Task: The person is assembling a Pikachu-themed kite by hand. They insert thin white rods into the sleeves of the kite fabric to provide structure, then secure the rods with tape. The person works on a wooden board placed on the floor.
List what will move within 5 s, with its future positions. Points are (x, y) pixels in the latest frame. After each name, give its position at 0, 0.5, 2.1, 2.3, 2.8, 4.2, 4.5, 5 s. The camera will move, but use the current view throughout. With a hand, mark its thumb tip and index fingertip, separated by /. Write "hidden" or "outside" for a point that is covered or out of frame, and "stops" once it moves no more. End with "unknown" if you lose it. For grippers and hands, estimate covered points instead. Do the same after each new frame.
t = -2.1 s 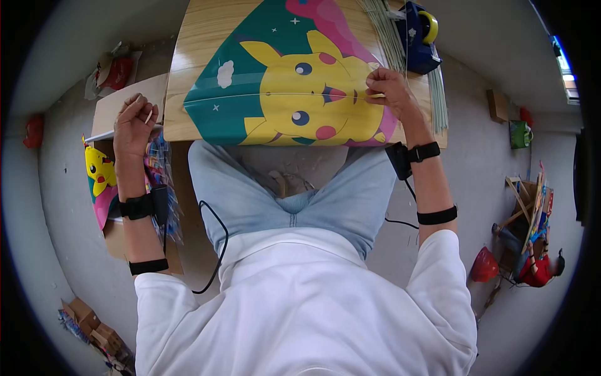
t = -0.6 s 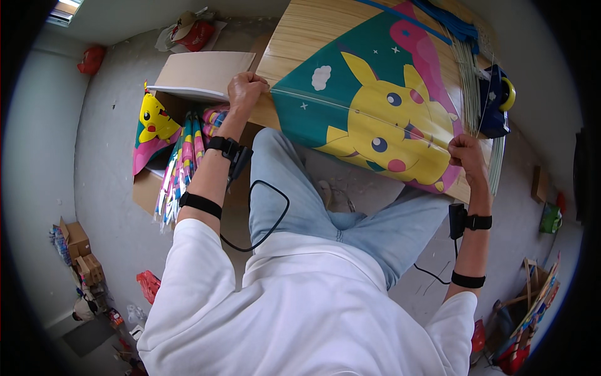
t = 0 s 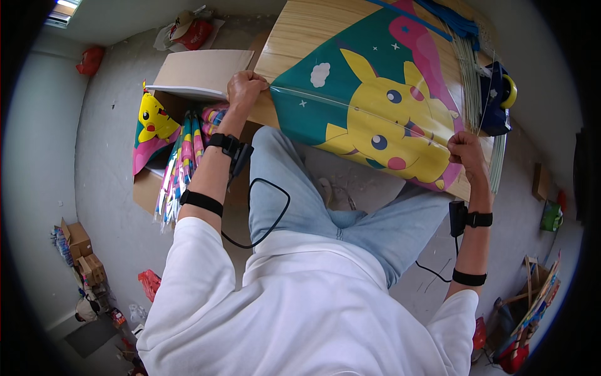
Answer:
right hand: (448, 144)/(450, 146) (447, 146)/(448, 148) (440, 142)/(441, 141) (442, 141)/(441, 141) (444, 141)/(443, 140) (441, 138)/(439, 137) stops

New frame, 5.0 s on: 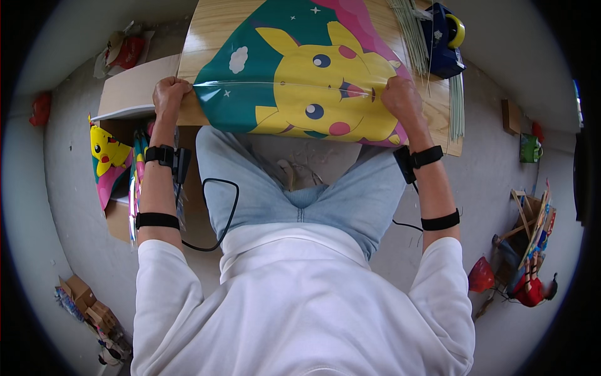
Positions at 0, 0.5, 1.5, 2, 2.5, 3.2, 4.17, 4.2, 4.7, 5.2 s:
left hand: (186, 86)/(185, 87) (186, 86)/(185, 85) (285, 140)/(282, 80) (254, 138)/(239, 82) (226, 125)/(195, 83) (246, 131)/(226, 83) (223, 110)/(218, 96) (223, 110)/(217, 97) (232, 105)/(226, 91) (233, 109)/(226, 93)
right hand: (390, 88)/(389, 88) (387, 97)/(398, 98) (280, 121)/(291, 80) (283, 124)/(294, 81) (282, 123)/(294, 81) (366, 116)/(391, 96) unknown

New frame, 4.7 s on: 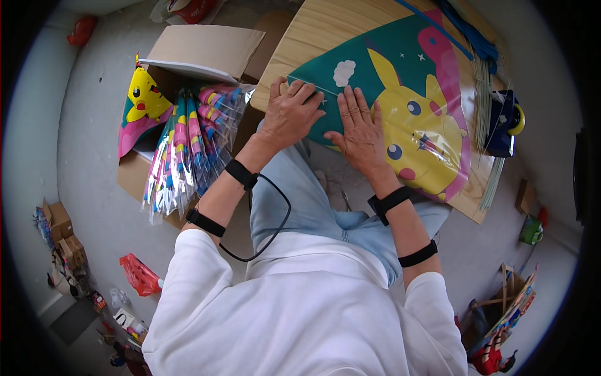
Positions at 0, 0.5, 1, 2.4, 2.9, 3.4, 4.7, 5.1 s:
left hand: (321, 113)/(321, 96) (321, 116)/(320, 98) (321, 119)/(319, 95) (325, 130)/(326, 84) (323, 130)/(326, 83) (296, 101)/(290, 82) (301, 96)/(296, 102) (298, 91)/(293, 99)

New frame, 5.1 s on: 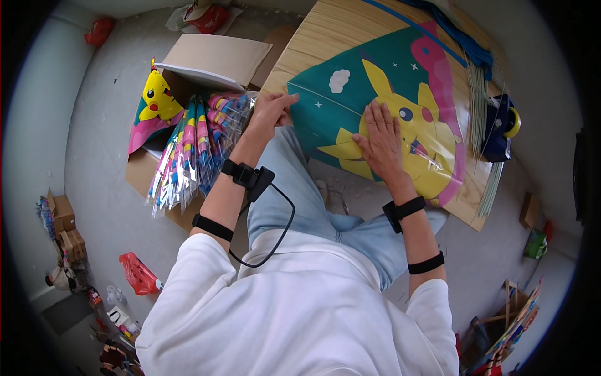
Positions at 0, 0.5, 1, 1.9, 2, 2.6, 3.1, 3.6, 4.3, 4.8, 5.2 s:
left hand: (297, 96)/(292, 104) (296, 88)/(292, 92) (297, 95)/(295, 99) (308, 140)/(307, 132) (311, 144)/(311, 137) (272, 101)/(270, 99) (276, 90)/(278, 87) (280, 91)/(280, 88) (280, 90)/(281, 89) (276, 87)/(279, 85) (268, 97)/(272, 93)
right hand: (355, 136)/(370, 107) (355, 137)/(370, 108) (357, 137)/(371, 107) (381, 191)/(381, 187) (369, 190)/(369, 188) (318, 104)/(319, 99) (307, 100)/(307, 96) (309, 100)/(305, 96) (307, 99)/(304, 97) (306, 92)/(303, 88) (309, 86)/(305, 84)

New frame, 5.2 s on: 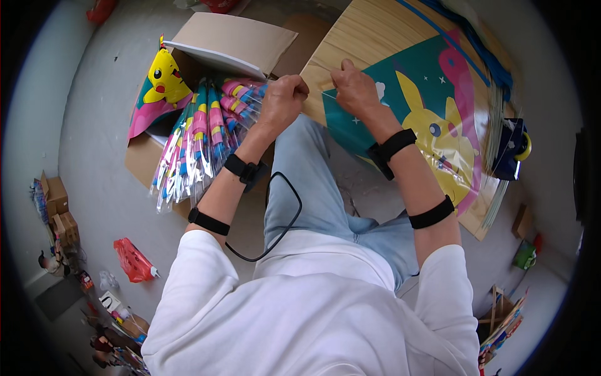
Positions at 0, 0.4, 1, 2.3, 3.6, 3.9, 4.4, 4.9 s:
left hand: (299, 91)/(304, 88) (305, 84)/(317, 78) (310, 88)/(313, 87) (322, 95)/(317, 94) (308, 87)/(303, 88) (307, 88)/(301, 88) (314, 85)/(314, 88) (319, 77)/(317, 80)
right hand: (343, 85)/(339, 83) (341, 85)/(337, 84) (347, 84)/(343, 80) (364, 113)/(368, 113) stops

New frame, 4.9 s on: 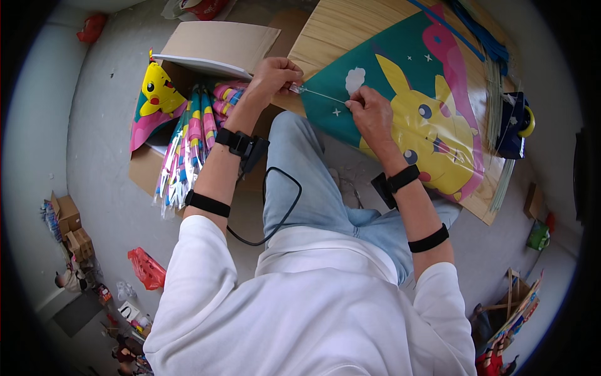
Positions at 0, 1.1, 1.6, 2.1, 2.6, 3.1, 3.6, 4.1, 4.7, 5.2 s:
Pikachu kite sheet: (396, 111) (396, 111) (396, 111) (396, 111) (396, 111) (396, 111) (396, 111) (397, 112) (400, 117) (400, 124)
left hand: (300, 71)/(300, 74) (321, 126)/(312, 89) (334, 148)/(332, 102) (331, 143)/(330, 104) (320, 142)/(320, 104) (331, 141)/(326, 103) (325, 142)/(326, 105) (325, 127)/(322, 125) (343, 163)/(344, 158) (336, 164)/(343, 153)
right hand: (350, 102)/(356, 102) (351, 102)/(356, 102) (350, 101)/(355, 101) (346, 103)/(355, 102) (342, 107)/(356, 101) (340, 104)/(355, 101) (346, 107)/(356, 101) (350, 121)/(354, 115) (400, 196)/(408, 183) (419, 202)/(423, 186)

